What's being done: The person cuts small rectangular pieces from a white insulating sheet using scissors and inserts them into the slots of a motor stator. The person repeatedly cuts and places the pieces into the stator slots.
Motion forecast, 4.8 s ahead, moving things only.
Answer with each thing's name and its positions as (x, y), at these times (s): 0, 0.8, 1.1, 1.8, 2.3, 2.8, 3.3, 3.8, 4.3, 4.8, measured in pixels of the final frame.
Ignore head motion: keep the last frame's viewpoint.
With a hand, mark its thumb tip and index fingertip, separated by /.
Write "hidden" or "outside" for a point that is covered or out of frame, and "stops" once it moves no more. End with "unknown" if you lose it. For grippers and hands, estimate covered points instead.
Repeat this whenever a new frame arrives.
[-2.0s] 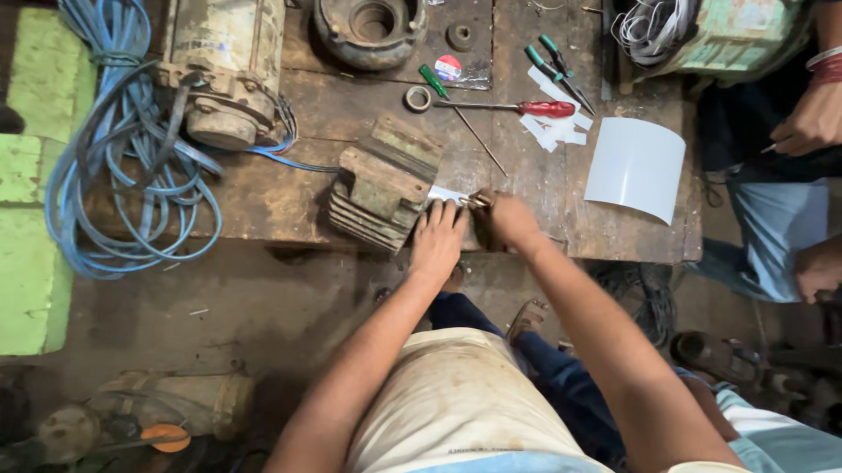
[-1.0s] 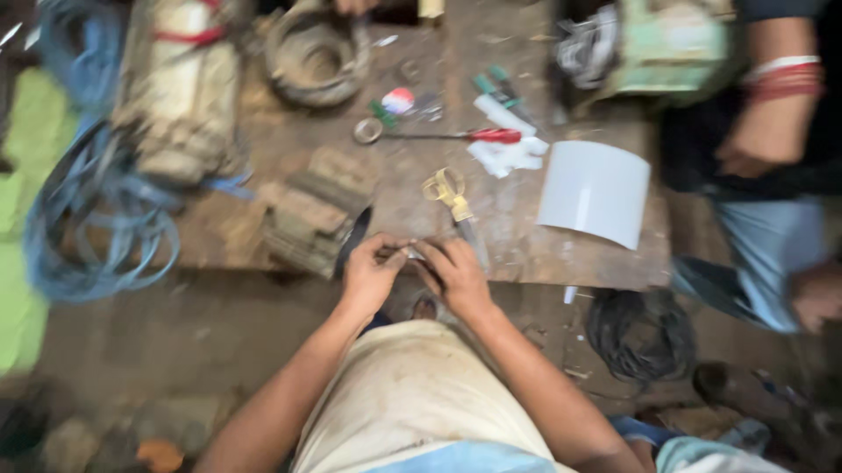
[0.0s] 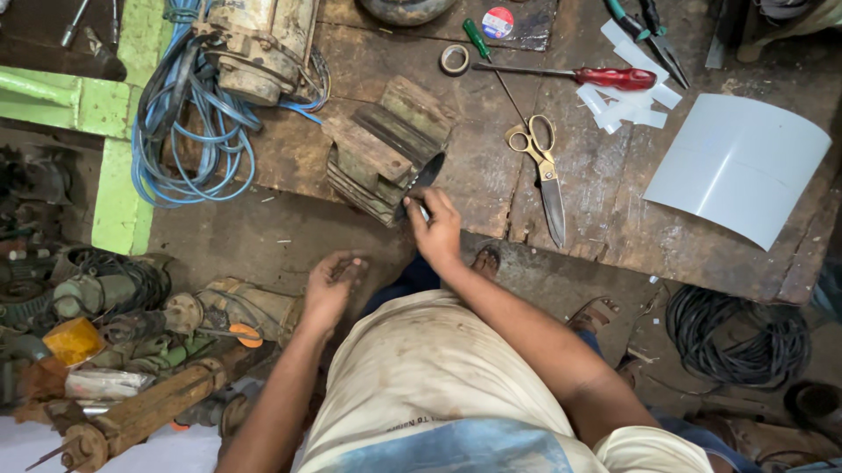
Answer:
small white insulation strip: hidden hidden hidden hidden hidden hidden (581, 167) (564, 236) (563, 231) (498, 259)
left hand: (359, 263)/(362, 255) (337, 231)/(338, 222) (322, 189)/(322, 185) (324, 160)/(328, 158) (326, 164)/(332, 155) (326, 166)/(331, 157) (331, 163)/(335, 159) (333, 208)/(330, 205) (419, 238)/(417, 225) (461, 267)/(469, 239)
right hand: (409, 202)/(412, 197) (414, 207)/(423, 199) (412, 205)/(418, 203) (409, 206)/(424, 201) (409, 195)/(428, 184) (555, 138)/(565, 131) (571, 213)/(580, 194) (571, 263)/(570, 246) (573, 261)/(566, 238) (532, 254)/(546, 239)

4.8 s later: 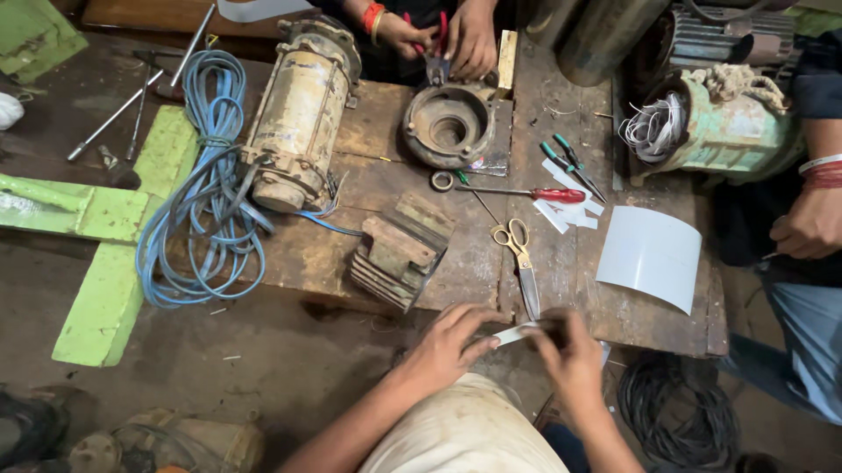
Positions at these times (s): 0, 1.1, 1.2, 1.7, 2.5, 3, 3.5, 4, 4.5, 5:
gold-handled scissors: (524, 260) (524, 260) (524, 260) (524, 260) (524, 260) (524, 260) (517, 251) (494, 292) (499, 294) (521, 296)
small white insulation strip: (513, 334) (454, 358) (446, 357) (448, 329) (447, 358) (473, 347) (454, 277) (468, 271) (467, 272) (487, 274)
left hand: (490, 340)/(493, 316) (455, 335)/(451, 330) (454, 335)/(449, 328) (443, 331)/(436, 305) (454, 338)/(457, 333) (474, 332)/(470, 325) (478, 302)/(478, 295) (473, 305)/(479, 282) (473, 307)/(479, 287) (485, 309)/(498, 301)
right hand: (535, 329)/(544, 316) (473, 345)/(474, 337) (469, 348)/(468, 340) (469, 338)/(472, 332) (472, 349)/(479, 343) (486, 347)/(488, 340) (510, 260)/(527, 232) (492, 283)/(493, 268) (490, 285)/(490, 272) (497, 280)/(494, 287)

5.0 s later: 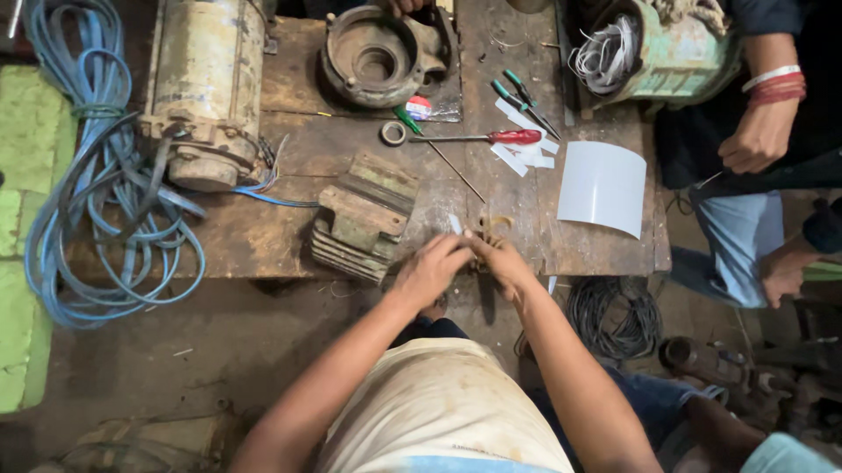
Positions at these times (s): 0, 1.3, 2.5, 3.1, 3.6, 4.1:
gold-handled scissors: (489, 243) (464, 227) (495, 211) stops
small white insulation strip: (455, 226) (430, 224) (449, 266) (394, 260) (391, 267) (379, 263)
left hand: (457, 263)/(470, 252) (440, 258)/(446, 231) (441, 263)/(433, 256) (363, 327)/(361, 313) (358, 340)/(356, 330) (335, 322)/(328, 314)
right hand: (465, 231)/(461, 238) (448, 221)/(452, 206) (458, 280)/(461, 257) (388, 262)/(389, 254) (377, 263)/(377, 260) (384, 271)/(391, 267)

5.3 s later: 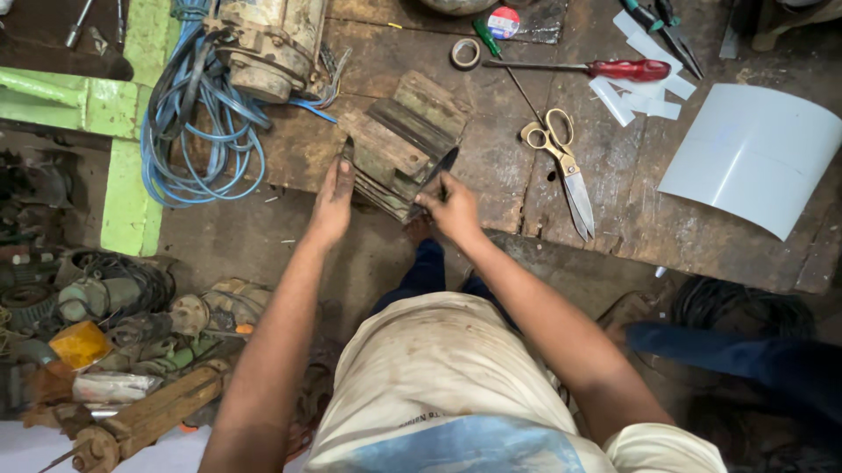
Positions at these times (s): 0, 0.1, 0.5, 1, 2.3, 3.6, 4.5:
finned motor stator housing: (403, 147) (401, 147) (402, 147) (401, 145) (429, 123) (437, 113) (437, 113)
small white insulation strip: (610, 101) (610, 101) (610, 101) (612, 97) (624, 302) (410, 277) (412, 268)
left hand: (345, 162)/(340, 150) (345, 162)/(340, 151) (347, 165)/(339, 150) (349, 163)/(338, 140) (531, 78)/(523, 61) (401, 264)/(405, 250) (409, 263)/(417, 243)
right hand: (416, 195)/(430, 193) (413, 195)/(430, 193) (413, 195)/(433, 193) (619, 119)/(629, 100) (653, 313)/(669, 300) (410, 277)/(416, 268) (417, 275)/(425, 266)

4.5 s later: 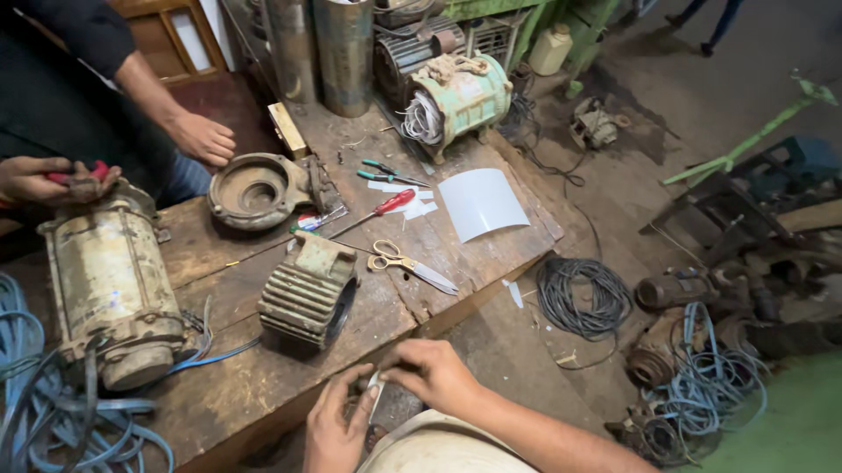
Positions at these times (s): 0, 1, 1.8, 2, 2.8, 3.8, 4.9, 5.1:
gold-handled scissors: (408, 265) (408, 265) (391, 275) (406, 291) (395, 271) (397, 284) (388, 273) (398, 262)
small white insulation strip: (374, 392) (404, 371) (362, 309) (361, 307) (354, 313) (349, 320) (353, 315) (355, 324)
left hand: (369, 392)/(363, 372) (394, 361)/(390, 358) (388, 321)/(377, 302) (389, 323)/(378, 301) (387, 307)/(385, 294) (384, 310)/(380, 309) (387, 317)/(384, 302) (376, 315)/(375, 303)
right hand: (384, 377)/(384, 368) (409, 355)/(410, 350) (386, 280)/(384, 267) (391, 291)/(379, 283) (382, 270)/(385, 264) (391, 285)/(392, 273) (381, 277)/(377, 260) (405, 283)/(403, 255)

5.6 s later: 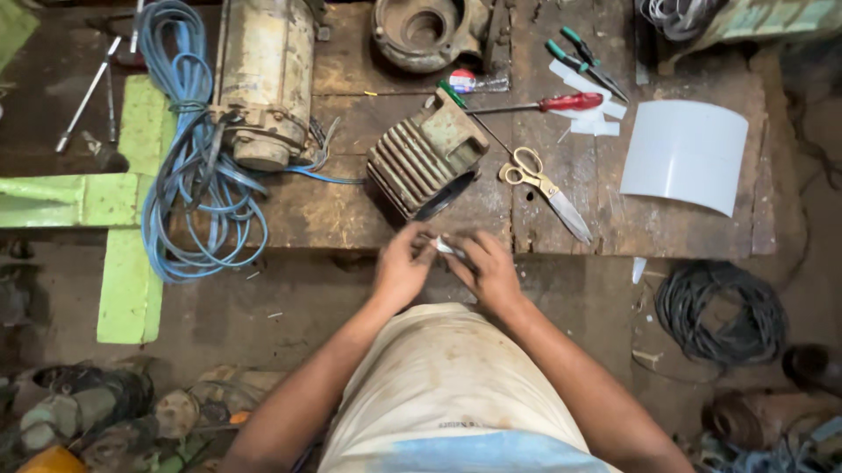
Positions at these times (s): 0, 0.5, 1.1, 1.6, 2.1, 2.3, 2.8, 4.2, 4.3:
finned motor stator housing: (426, 158) (426, 158) (426, 158) (427, 157) (437, 171) (453, 170) (459, 171) (416, 179) (416, 179)
small white insulation strip: (443, 246) (451, 210) (446, 208) (442, 206) hidden hidden hidden hidden hidden
left hand: (433, 248)/(430, 235) (348, 269)/(345, 256) (352, 264)/(350, 251) (376, 183)/(357, 162) (405, 247)/(389, 217) (397, 231)/(406, 225) (410, 204)/(409, 197) (346, 223)/(350, 218) (343, 240)/(346, 236)
right hand: (449, 257)/(452, 237) (442, 204)/(450, 199) (444, 213)/(453, 203) (438, 209)/(449, 202) (490, 184)/(489, 182) (506, 166)/(496, 166) (522, 170)/(508, 163) (604, 135)/(610, 118) (603, 135)/(610, 114)

